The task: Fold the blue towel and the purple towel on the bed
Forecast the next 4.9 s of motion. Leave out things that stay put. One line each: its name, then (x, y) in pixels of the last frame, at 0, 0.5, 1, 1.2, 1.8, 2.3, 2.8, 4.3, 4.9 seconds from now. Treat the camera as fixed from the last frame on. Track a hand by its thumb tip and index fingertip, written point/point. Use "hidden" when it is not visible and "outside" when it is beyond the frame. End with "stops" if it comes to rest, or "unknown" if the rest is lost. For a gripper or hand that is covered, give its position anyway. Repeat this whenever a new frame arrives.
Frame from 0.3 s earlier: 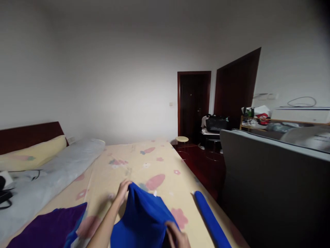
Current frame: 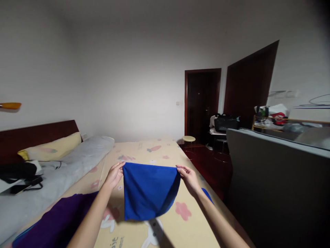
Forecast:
blue towel with white tag: (150, 189) (148, 184) (147, 183) (148, 182) (149, 189) (149, 202) (148, 177) (155, 237) (155, 237)
left hand: (126, 164)/(124, 166) (118, 159)/(113, 160) (116, 160)/(117, 159) (118, 163)/(117, 160) (119, 173)/(117, 171) (123, 178)/(122, 178) (123, 167)/(123, 167) outside outside/(134, 245)
right hand: (178, 170)/(176, 169) (175, 153)/(175, 152) (173, 152)/(173, 148) (173, 153)/(174, 150) (173, 162)/(175, 161) (174, 168)/(173, 167) (168, 162)/(167, 163) outside/(178, 246) outside/(173, 235)

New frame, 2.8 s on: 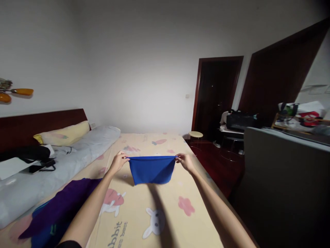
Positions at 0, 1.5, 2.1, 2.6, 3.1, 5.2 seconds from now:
blue towel with white tag: (153, 169) (157, 223) (157, 223) (157, 223) (157, 223) (156, 218)
left hand: (130, 158)/(129, 158) outside/(136, 235) (134, 247)/(137, 230) (144, 222)/(146, 209) (149, 204)/(151, 194) (129, 246)/(128, 244)
right hand: (175, 157)/(175, 158) outside/(180, 238) (174, 243)/(175, 227) (163, 222)/(163, 210) (155, 206)/(154, 196) (185, 239)/(183, 246)

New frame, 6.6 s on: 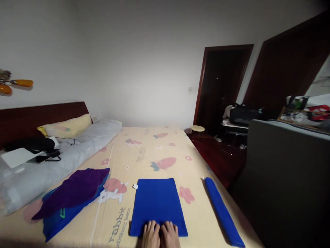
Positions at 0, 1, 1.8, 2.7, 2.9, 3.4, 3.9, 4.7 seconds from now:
blue towel with white tag: (157, 207) (157, 211) (158, 211) (157, 213) (158, 214) (157, 212) (158, 215) (157, 217)
left hand: (154, 235)/(158, 225) (128, 231)/(134, 225) (134, 239)/(141, 226) (127, 226)/(131, 217) (137, 229)/(143, 221) (131, 236)/(141, 222) (130, 229)/(137, 220) (141, 237)/(151, 222)
right hand: (165, 232)/(162, 231) (186, 230)/(183, 227) (181, 239)/(175, 227) (185, 224)/(183, 216) (178, 227)/(173, 219) (181, 233)/(176, 221) (184, 228)/(180, 223) (173, 235)/(168, 221)

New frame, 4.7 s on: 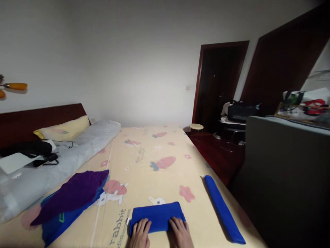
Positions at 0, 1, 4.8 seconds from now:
blue towel with white tag: (157, 218) (155, 219) (210, 203)
left hand: (141, 239)/(151, 222) (137, 226)/(143, 211) (90, 203)/(91, 199)
right hand: (174, 234)/(168, 221) (176, 221)/(169, 208) unknown

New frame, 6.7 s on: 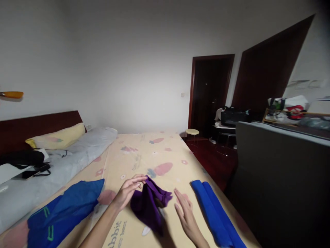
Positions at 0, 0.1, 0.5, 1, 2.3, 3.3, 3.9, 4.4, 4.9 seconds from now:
purple towel: (150, 203) (162, 207) (160, 211) (160, 215) (163, 205) (164, 213) (160, 213) (155, 205) (149, 165)
left hand: (139, 183)/(145, 178) (145, 187)/(152, 181) (141, 180)/(144, 173) (145, 178)/(145, 173) (132, 185)/(131, 185) (105, 192)/(108, 192) (86, 190)/(86, 189) (92, 178)/(93, 180) (94, 156)/(96, 156)
right hand: (177, 206)/(175, 192) (169, 204)/(167, 189) (163, 202)/(162, 198) (165, 198)/(161, 201) (191, 186)/(187, 183) (208, 186)/(213, 190) (215, 192)/(216, 196) (207, 173)/(206, 175) (199, 149)/(198, 149)

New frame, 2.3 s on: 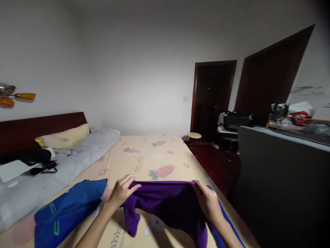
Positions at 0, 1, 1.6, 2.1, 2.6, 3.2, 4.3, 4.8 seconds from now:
purple towel: (166, 203) (167, 212) (162, 212) (158, 205) (152, 165) (152, 206) (153, 224) (153, 215)
left hand: (136, 184)/(136, 183) (110, 189)/(114, 189) (93, 186)/(93, 186) (98, 176)/(99, 178) (100, 155)/(102, 155) (85, 232)/(90, 232) outside (114, 191)/(112, 187)
right hand: (193, 186)/(189, 184) (210, 187)/(215, 191) (216, 194)/(218, 197) (210, 175)/(208, 177) (201, 151)/(200, 152) (206, 228)/(204, 230) unknown

